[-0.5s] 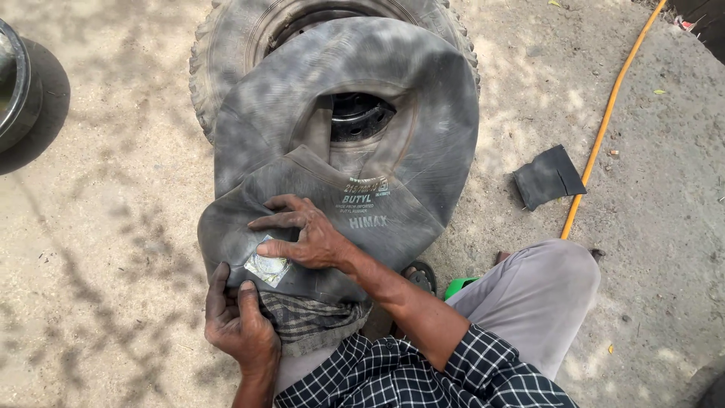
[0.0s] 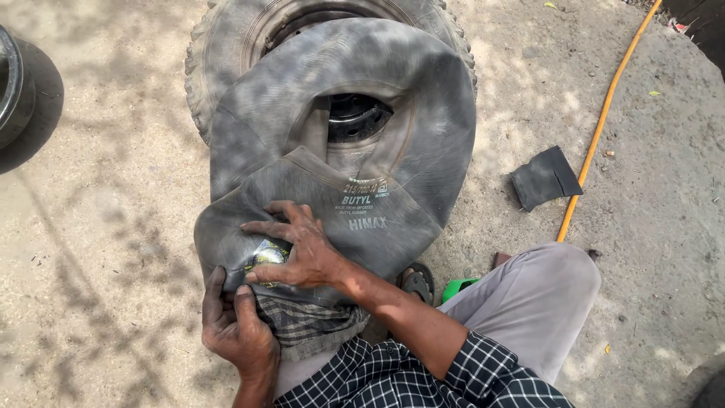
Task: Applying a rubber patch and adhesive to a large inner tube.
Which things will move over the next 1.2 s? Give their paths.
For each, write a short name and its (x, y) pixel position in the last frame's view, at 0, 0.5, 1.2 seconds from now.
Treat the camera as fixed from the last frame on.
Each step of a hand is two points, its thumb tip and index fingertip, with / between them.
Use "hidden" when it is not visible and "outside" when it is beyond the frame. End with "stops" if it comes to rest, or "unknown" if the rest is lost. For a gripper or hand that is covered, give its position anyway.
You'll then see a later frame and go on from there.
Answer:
large gray rubber inner tube: (336, 170) (335, 172) (321, 171)
right hand: (251, 287)/(245, 233) (273, 292)/(260, 232) (250, 284)/(245, 227)

